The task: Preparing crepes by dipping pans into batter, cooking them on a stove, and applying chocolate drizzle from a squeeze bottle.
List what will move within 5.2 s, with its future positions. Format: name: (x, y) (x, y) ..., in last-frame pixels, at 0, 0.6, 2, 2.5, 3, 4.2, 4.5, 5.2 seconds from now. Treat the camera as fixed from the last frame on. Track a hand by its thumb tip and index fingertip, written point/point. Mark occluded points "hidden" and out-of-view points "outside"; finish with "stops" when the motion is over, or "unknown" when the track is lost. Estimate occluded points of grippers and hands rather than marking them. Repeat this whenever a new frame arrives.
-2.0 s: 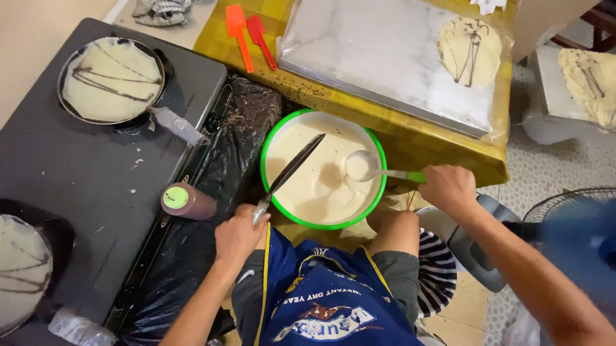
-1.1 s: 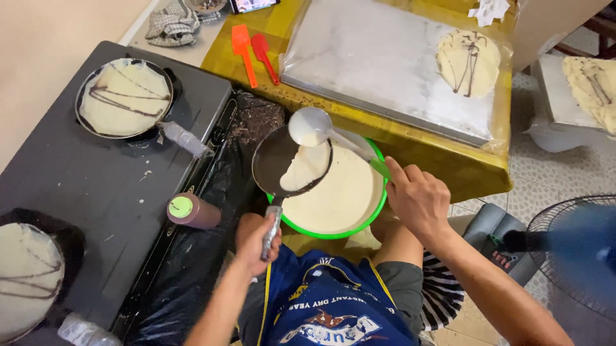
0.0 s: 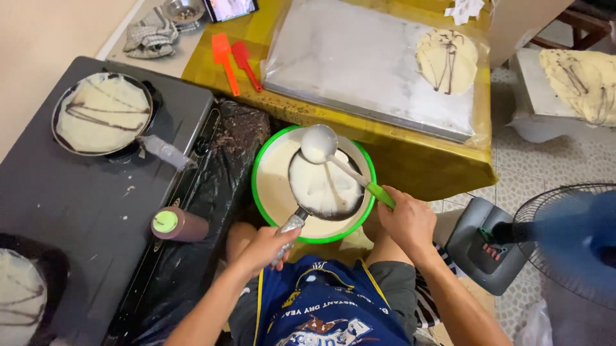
black frying pan with wrapped handle: (326, 182) (298, 172) (303, 172) (274, 168) (100, 113) (112, 117) stops
black frying pan with wrapped handle: (103, 114) (103, 114) (103, 114) (102, 114) (248, 52) (465, 63) (468, 39) (195, 140)
ladle with green handle: (345, 166) (367, 184) hidden hidden (367, 231) stops
left hand: (301, 230)/(291, 246) (279, 232)/(259, 240) (267, 224)/(265, 231) (279, 231)/(277, 249) (159, 152)/(172, 159) unknown
right hand: (380, 207)/(384, 189) (398, 217)/(403, 205) (322, 193)/(326, 189) (146, 145)/(151, 159) (309, 108)/(315, 133) (476, 128)/(488, 101) (500, 87)/(500, 60) (276, 207)/(265, 226)

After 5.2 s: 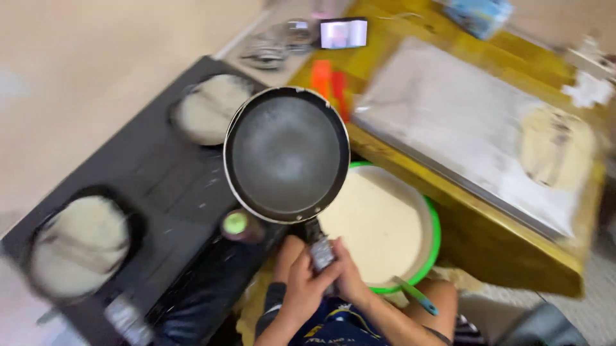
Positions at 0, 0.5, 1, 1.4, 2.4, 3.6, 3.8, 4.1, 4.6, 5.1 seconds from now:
black frying pan with wrapped handle: (287, 155) (171, 215) (378, 250) (385, 248) (313, 202) (366, 207) (349, 195) (355, 199) (389, 214) (396, 229)
ladle with green handle: (414, 294) (414, 294) (414, 294) (417, 295) (424, 298) (403, 230) (408, 216) (409, 209) (407, 225) (437, 228)
chocolate squeeze bottle with green cap: (242, 227) (256, 224) (417, 246) (448, 312) (249, 219) stops
left hand: (342, 263)/(332, 244) (204, 309)/(209, 320) (342, 308)/(335, 322) (347, 306)/(339, 320) (293, 288)/(288, 298) (335, 244)/(326, 261) (324, 235)/(318, 255) (327, 256)/(331, 275) (356, 248)/(353, 269) (351, 270)/(340, 285)
right hand: (337, 239)/(321, 254) (247, 230)/(264, 205) (416, 262)/(429, 238) (424, 324)/(444, 295) (397, 277)/(401, 266) (463, 286)/(456, 260) (465, 270)/(459, 244) (469, 264)/(462, 240) (452, 283)/(453, 255) (470, 283)/(472, 260)

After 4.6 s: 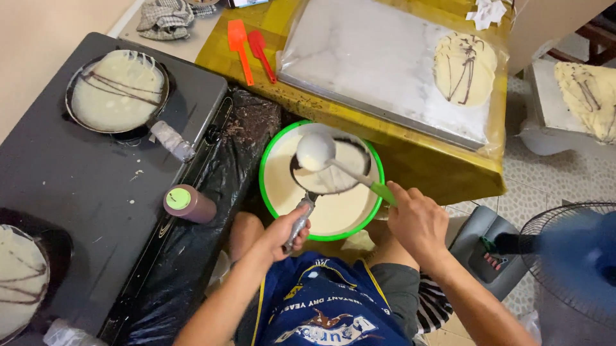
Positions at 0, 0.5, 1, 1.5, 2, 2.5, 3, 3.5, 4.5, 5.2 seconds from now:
black frying pan with wrapped handle: (330, 164) (339, 177) (331, 175) (319, 172) (332, 171) (315, 176) (300, 183) (181, 147) hidden hidden
black frying pan with wrapped handle: (13, 281) (13, 281) (13, 281) (13, 281) (13, 281) (13, 281) (13, 281) outside (441, 111) (479, 79)
ladle with green handle: (345, 168) (372, 165) (386, 161) (360, 210) (359, 221) hidden hidden hidden (376, 234) (376, 234)
left hand: (307, 205)/(309, 226) (307, 227)/(300, 243) (300, 225)/(295, 242) (275, 225)/(258, 230) (270, 221)/(268, 229) (282, 231)/(279, 231) (295, 233)/(286, 239) (211, 250)/(221, 251) unknown
right hand: (395, 210)/(391, 186) (410, 206)/(410, 186) (419, 204)/(422, 187) (389, 231)/(392, 228) (369, 232)/(383, 241) (347, 229)/(356, 227) (100, 330)/(117, 307) (61, 307)/(48, 313) (445, 181)/(442, 182) (484, 146)/(501, 119)

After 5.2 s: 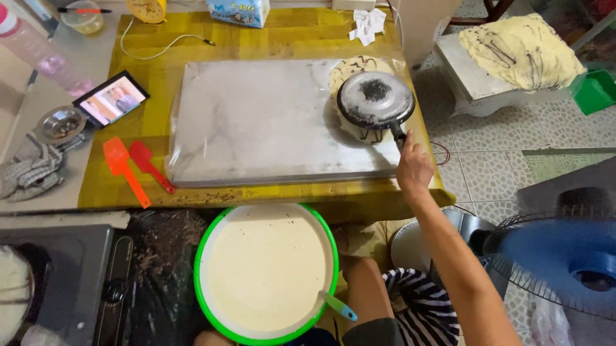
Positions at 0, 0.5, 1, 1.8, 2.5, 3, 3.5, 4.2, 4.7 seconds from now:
black frying pan with wrapped handle: (375, 100) (105, 297) outside (261, 315) outside (178, 324) (225, 291) (236, 264) (230, 258)
ladle with green handle: (337, 306) (337, 306) (337, 306) (337, 306) hidden hidden (321, 252) (272, 279) (245, 277)
chocolate squeeze bottle with green cap: outside outside outside (304, 322) outside outside stops
right hand: (408, 162)/(411, 132) (237, 324)/outside outside/(114, 345) (298, 341)/(303, 295) outside (313, 286)/(313, 280) (357, 252)/(356, 251) (341, 295)/(326, 273) (332, 291)/(309, 277)

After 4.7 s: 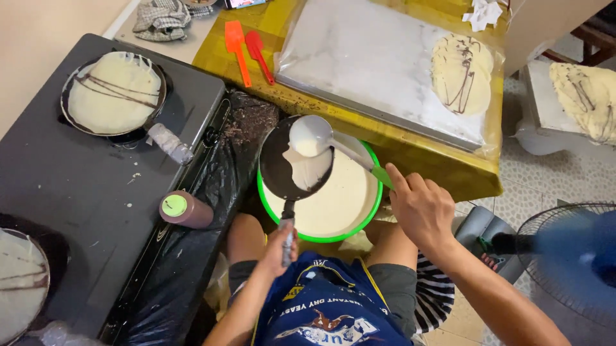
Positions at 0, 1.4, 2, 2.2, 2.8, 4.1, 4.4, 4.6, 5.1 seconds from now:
black frying pan with wrapped handle: (114, 94) (114, 94) (114, 94) (114, 94) (114, 94) (354, 124) (455, 113) (482, 85) (483, 73)
black frying pan with wrapped handle: (296, 158) (341, 179) (320, 174) (318, 178) (317, 166) (113, 95) (119, 99) stops
ladle with green handle: (342, 149) (376, 160) (358, 211) (358, 217) (367, 231) stops
left hand: (290, 222)/(295, 235) (304, 229)/(298, 242) (269, 225)/(271, 229) (267, 229)/(271, 234) (271, 224)/(272, 225) (144, 137)/(164, 138) (135, 185)/(177, 167) unknown
right hand: (400, 191)/(391, 170) (409, 202)/(414, 184) (387, 228)/(384, 226) (382, 234)/(382, 234) (348, 202)/(356, 208) (410, 196)/(386, 190) (456, 182)/(449, 183) (487, 152)/(500, 132) (494, 139)/(505, 117)

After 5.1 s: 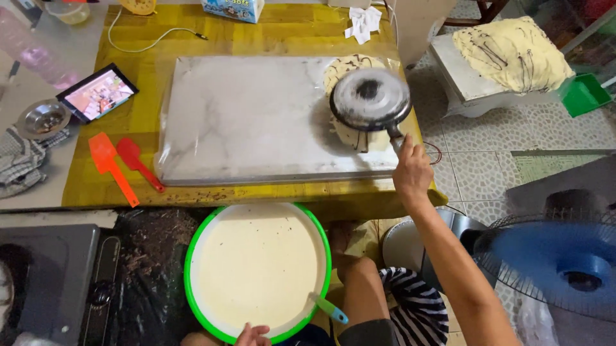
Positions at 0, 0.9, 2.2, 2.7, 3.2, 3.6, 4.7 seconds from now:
black frying pan with wrapped handle: (371, 99) outside (116, 345) outside (214, 297) (220, 285) (212, 272)
ladle with green handle: (328, 307) (328, 307) (328, 307) (328, 307) (305, 288) (308, 269) (206, 326)
chocolate squeeze bottle with green cap: hidden outside (210, 312) outside outside stops
left hand: (248, 319)/(271, 323) outside outside outside outside outside outside
right hand: (410, 159)/(411, 135) outside (192, 334)/(214, 273) outside (328, 279)/(328, 281) (366, 269)/(368, 262) (321, 324)/(291, 311)

